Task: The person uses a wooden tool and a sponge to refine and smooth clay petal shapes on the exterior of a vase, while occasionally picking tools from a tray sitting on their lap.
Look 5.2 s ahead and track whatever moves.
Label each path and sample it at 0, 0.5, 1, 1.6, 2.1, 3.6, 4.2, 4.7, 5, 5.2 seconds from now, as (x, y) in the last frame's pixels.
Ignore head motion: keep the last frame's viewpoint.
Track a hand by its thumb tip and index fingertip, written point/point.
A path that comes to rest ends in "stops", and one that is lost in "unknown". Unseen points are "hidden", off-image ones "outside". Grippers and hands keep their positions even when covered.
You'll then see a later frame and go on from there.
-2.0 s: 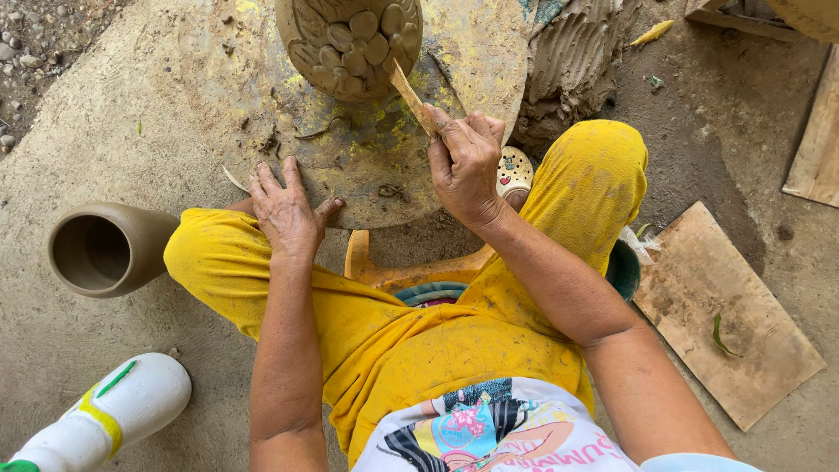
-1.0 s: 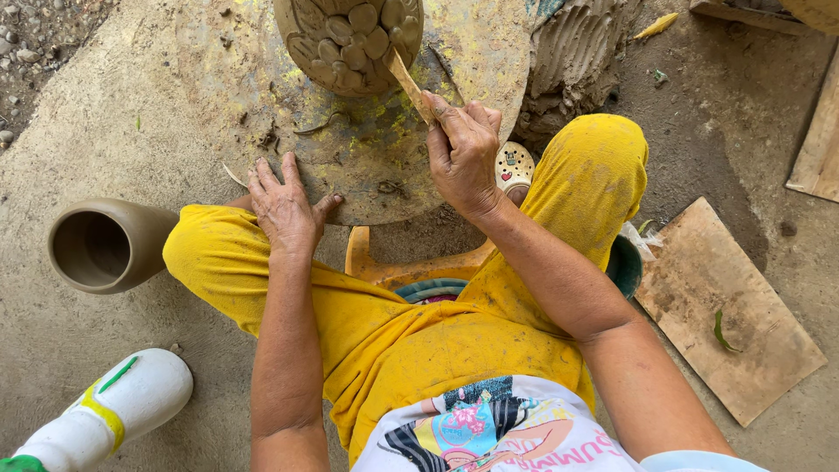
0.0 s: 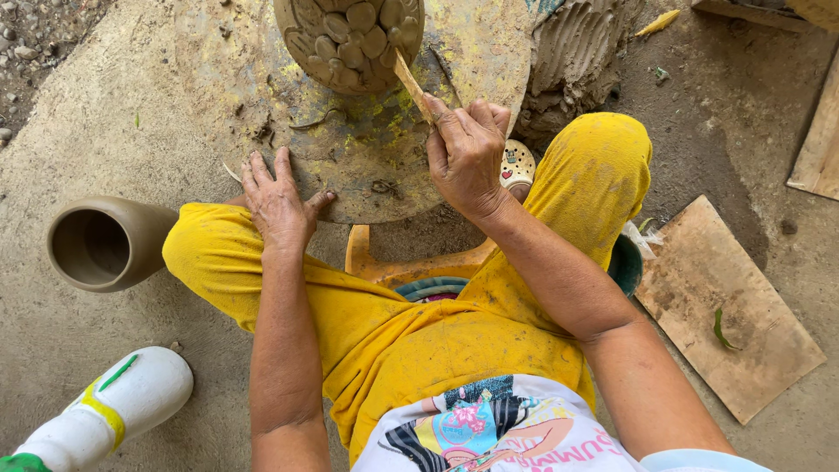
flat wooden modeling tool: (417, 93) (415, 93) (417, 95) (416, 97) (396, 204) (441, 84) stops
left hand: (331, 198)/(281, 148) (330, 199)/(280, 148) (325, 200)/(282, 156) (318, 199)/(280, 154) (373, 201)/(368, 186) (331, 200)/(283, 164) stops
right hand: (434, 125)/(428, 95) (430, 125)/(426, 93) (437, 127)/(431, 101) (433, 125)/(427, 97) (402, 210)/(408, 207) (455, 110)/(456, 97) stops

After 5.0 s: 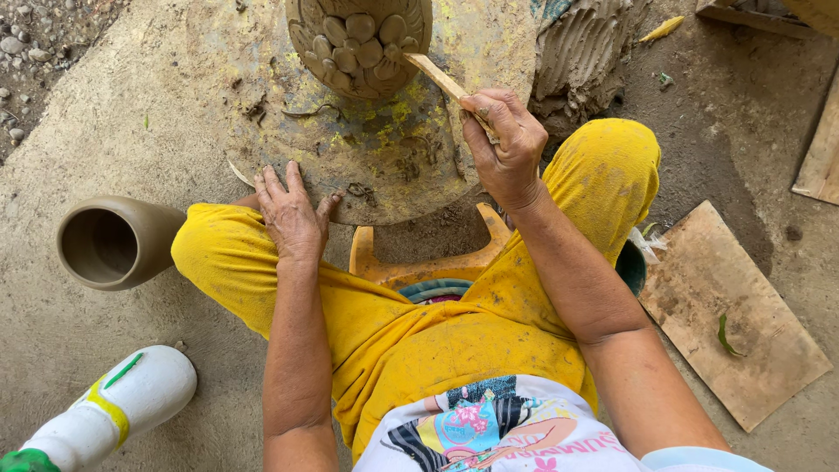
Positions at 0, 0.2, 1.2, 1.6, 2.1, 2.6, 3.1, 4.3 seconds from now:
flat wooden modeling tool: (450, 87) (451, 86) (446, 93) (412, 160) (415, 166) (456, 64) (445, 66) (449, 62)
left hand: (336, 199)/(290, 160) (338, 198)/(291, 160) (338, 199)/(291, 161) (354, 179)/(317, 149) (368, 184)/(339, 153) (337, 192)/(295, 161) stops
right hand: (465, 113)/(467, 99) (465, 112)/(466, 98) (461, 116)/(464, 102) (429, 166)/(430, 168) (426, 170)/(419, 163) (469, 77)/(465, 64) (453, 79)/(447, 63) (454, 70)/(449, 63)

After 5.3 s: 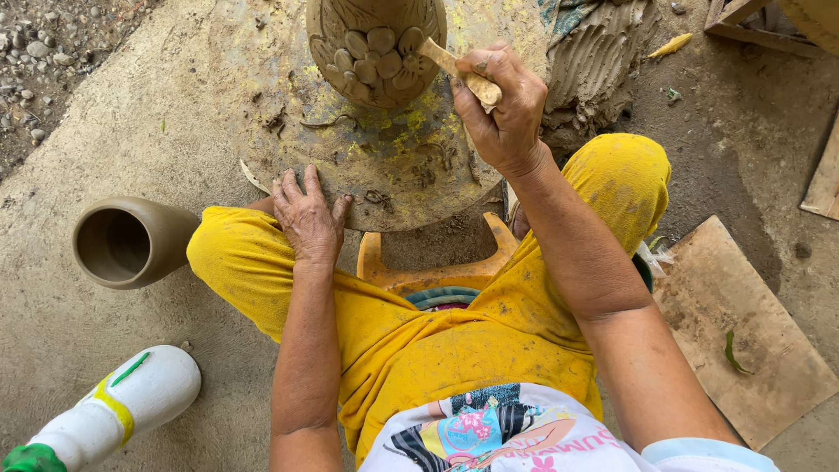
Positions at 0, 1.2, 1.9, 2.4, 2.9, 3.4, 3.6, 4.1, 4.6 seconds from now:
flat wooden modeling tool: (459, 69) (451, 75) (428, 81) (430, 81) (433, 76) (434, 77) (432, 76) (444, 88) (437, 83)
right hand: (462, 79)/(463, 69) (457, 86)/(460, 74) (427, 98)/(434, 82) (432, 93)/(436, 80) (432, 88)/(440, 77) (435, 90)/(443, 77) (432, 90)/(442, 75) (438, 93)/(452, 90) (433, 88)/(448, 84)

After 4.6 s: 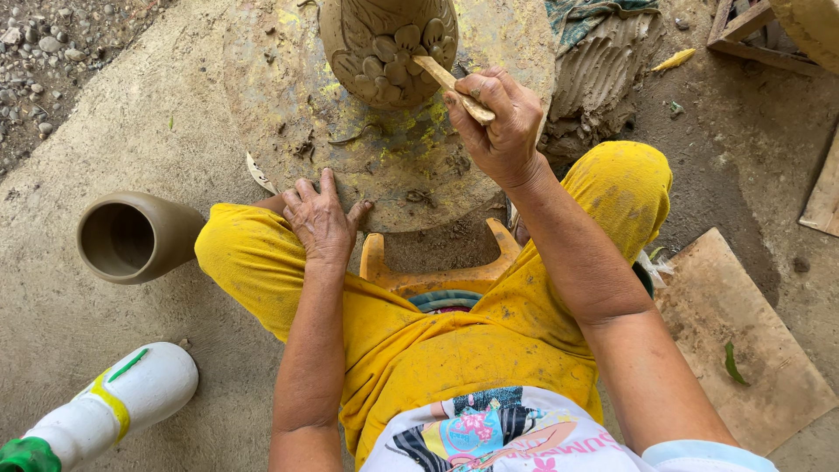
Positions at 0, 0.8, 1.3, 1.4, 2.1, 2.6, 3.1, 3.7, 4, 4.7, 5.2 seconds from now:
flat wooden modeling tool: (452, 87) (451, 90) (451, 94) (452, 94) (464, 116) (449, 112) (448, 109) (447, 111) (446, 103) (450, 100) (451, 94)
left hand: (369, 207)/(328, 170) (367, 208)/(331, 174) (368, 208)/(332, 174) (368, 208)/(333, 175) (356, 203)/(330, 173) (359, 202)/(303, 164) (362, 203)/(308, 167) (364, 204)/(311, 168) (363, 204)/(314, 170) (358, 205)/(318, 183) (362, 207)/(320, 187)
right hand: (448, 92)/(463, 88) (446, 93)/(458, 91) (450, 93)/(462, 97) (449, 92)/(462, 95) (466, 107)/(470, 113) (449, 116)/(456, 120) (447, 111)/(455, 114) (445, 113)/(456, 117) (441, 105)/(455, 109) (448, 100)/(463, 106) (446, 96)/(473, 83)

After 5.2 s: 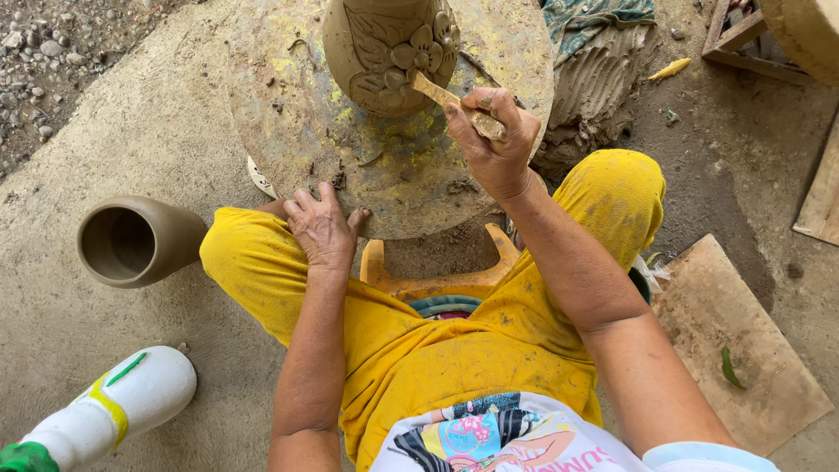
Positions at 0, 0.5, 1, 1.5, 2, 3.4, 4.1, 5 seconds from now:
flat wooden modeling tool: (455, 104) (465, 95) (468, 87) (459, 79) (453, 82) (456, 94) (475, 97) (462, 127)
left hand: (366, 214)/(326, 195) (352, 210)/(317, 179) (361, 214)/(311, 174) (366, 213)/(316, 184) stops
right hand: (450, 106)/(476, 94) (470, 109)/(474, 102) (466, 95)/(474, 80) (457, 89)/(465, 72) (448, 90)/(457, 77) (463, 108)/(465, 92) (483, 99)/(481, 98) (474, 152)/(466, 139)

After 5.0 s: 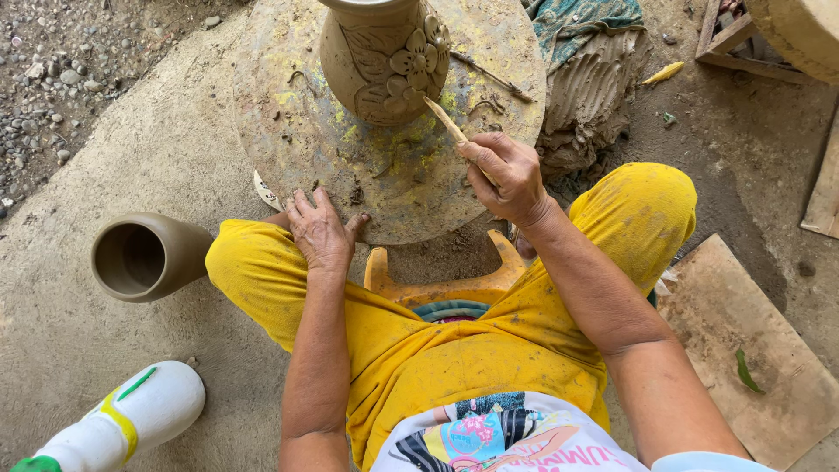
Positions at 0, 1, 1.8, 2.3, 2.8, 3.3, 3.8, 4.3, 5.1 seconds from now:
flat wooden modeling tool: (458, 134) (452, 140) (446, 153) (449, 149) (444, 145) (442, 149) (440, 155) (438, 147) (438, 140)
left hand: (367, 218)/(318, 191) (365, 218)/(317, 189) (369, 218)/(320, 190) (368, 217)/(319, 190) (368, 217)/(320, 190) (364, 215)/(320, 193) (349, 215)/(313, 186) (357, 219)/(320, 196) (366, 220)/(325, 202)
right hand: (470, 158)/(462, 145) (463, 160)/(458, 147) (457, 171)/(453, 157) (456, 171)/(452, 157) (451, 167)/(448, 153) (450, 171)/(447, 156) (442, 176)/(441, 158) (439, 168)/(438, 149) (437, 160)/(438, 142)

